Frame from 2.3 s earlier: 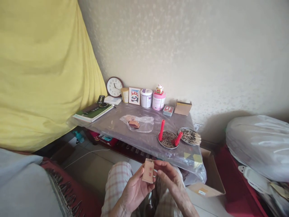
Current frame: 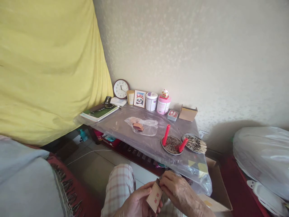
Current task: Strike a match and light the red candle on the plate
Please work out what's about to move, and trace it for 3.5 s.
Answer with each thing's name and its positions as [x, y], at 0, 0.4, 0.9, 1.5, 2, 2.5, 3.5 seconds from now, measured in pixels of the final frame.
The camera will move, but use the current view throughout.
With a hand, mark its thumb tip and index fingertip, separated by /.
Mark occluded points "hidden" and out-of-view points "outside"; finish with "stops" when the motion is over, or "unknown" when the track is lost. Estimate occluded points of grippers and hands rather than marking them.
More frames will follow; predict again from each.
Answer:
small tan matchbox: [154, 197] [155, 200] [155, 199] [155, 190] [155, 189] [155, 187] [150, 181]
wooden matchstick: hidden hidden hidden [159, 178] [161, 175] [175, 172] [162, 169]
left hand: [151, 187]/[158, 186] [152, 189]/[159, 189] [152, 189]/[159, 181] [151, 185]/[157, 174] [151, 184]/[158, 174] [150, 183]/[156, 171] [145, 177]/[149, 164]

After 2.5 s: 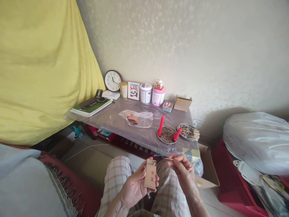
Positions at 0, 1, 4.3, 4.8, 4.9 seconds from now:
small tan matchbox: [151, 175] [146, 169] hidden hidden hidden
wooden matchstick: [169, 159] [157, 158] hidden hidden [160, 162]
left hand: [146, 171]/[151, 160] [141, 167]/[145, 154] unknown
right hand: [174, 159]/[176, 162] [167, 160]/[166, 158] unknown

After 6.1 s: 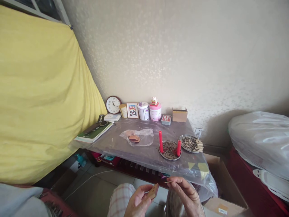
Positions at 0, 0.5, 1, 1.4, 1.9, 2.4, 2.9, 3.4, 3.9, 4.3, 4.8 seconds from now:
small tan matchbox: [153, 192] [150, 185] [150, 179] [150, 178] [150, 178] [150, 178] [151, 177] [150, 177] [150, 176] [149, 174] [149, 174]
wooden matchstick: [168, 182] [162, 176] [156, 174] [155, 175] [155, 175] [156, 175] [155, 174] [155, 174] [156, 174] [159, 180] [159, 165]
left hand: [149, 195]/[152, 187] [147, 189]/[151, 180] [147, 182]/[150, 177] [146, 180]/[149, 176] [147, 180]/[150, 177] [148, 179]/[151, 178] [147, 179]/[149, 177] [146, 179]/[149, 178] [145, 178]/[148, 176] [144, 176]/[148, 174] [144, 175]/[148, 173]
right hand: [172, 184]/[171, 181] [166, 178]/[164, 176] [161, 179]/[158, 177] [161, 181]/[157, 179] [161, 182]/[157, 179] [161, 181]/[157, 177] [161, 181]/[156, 177] [161, 181]/[157, 178] [162, 179]/[158, 177] [163, 183]/[159, 179] [163, 169]/[161, 168]

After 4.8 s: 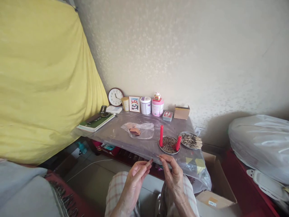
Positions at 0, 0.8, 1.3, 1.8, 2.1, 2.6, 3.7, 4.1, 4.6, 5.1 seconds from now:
small tan matchbox: [149, 164] [148, 163] [146, 163] [142, 168] [140, 170] [141, 170] [138, 170] stops
wooden matchstick: [159, 157] [158, 162] [159, 154] [162, 151] [163, 149] [166, 144] [166, 133] [167, 131] [168, 127] [169, 123]
left hand: [144, 165]/[148, 163] [144, 164]/[147, 163] [142, 165]/[146, 163] [138, 169]/[140, 167] [136, 171]/[139, 169] [136, 171]/[138, 168] [134, 171]/[136, 169] [133, 172]/[135, 170] stops
right hand: [163, 161]/[161, 160] [161, 168]/[157, 166] [164, 156]/[162, 156] [168, 154]/[165, 155] [169, 151]/[166, 152] [170, 146]/[168, 147] [170, 135]/[170, 136] [172, 133]/[172, 134] [172, 129]/[173, 130] [173, 125]/[174, 126]

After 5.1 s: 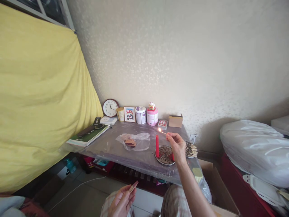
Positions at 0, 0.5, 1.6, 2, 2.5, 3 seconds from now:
right hand: [167, 134]/[168, 135] [166, 134]/[167, 134] [164, 136]/[163, 137] stops

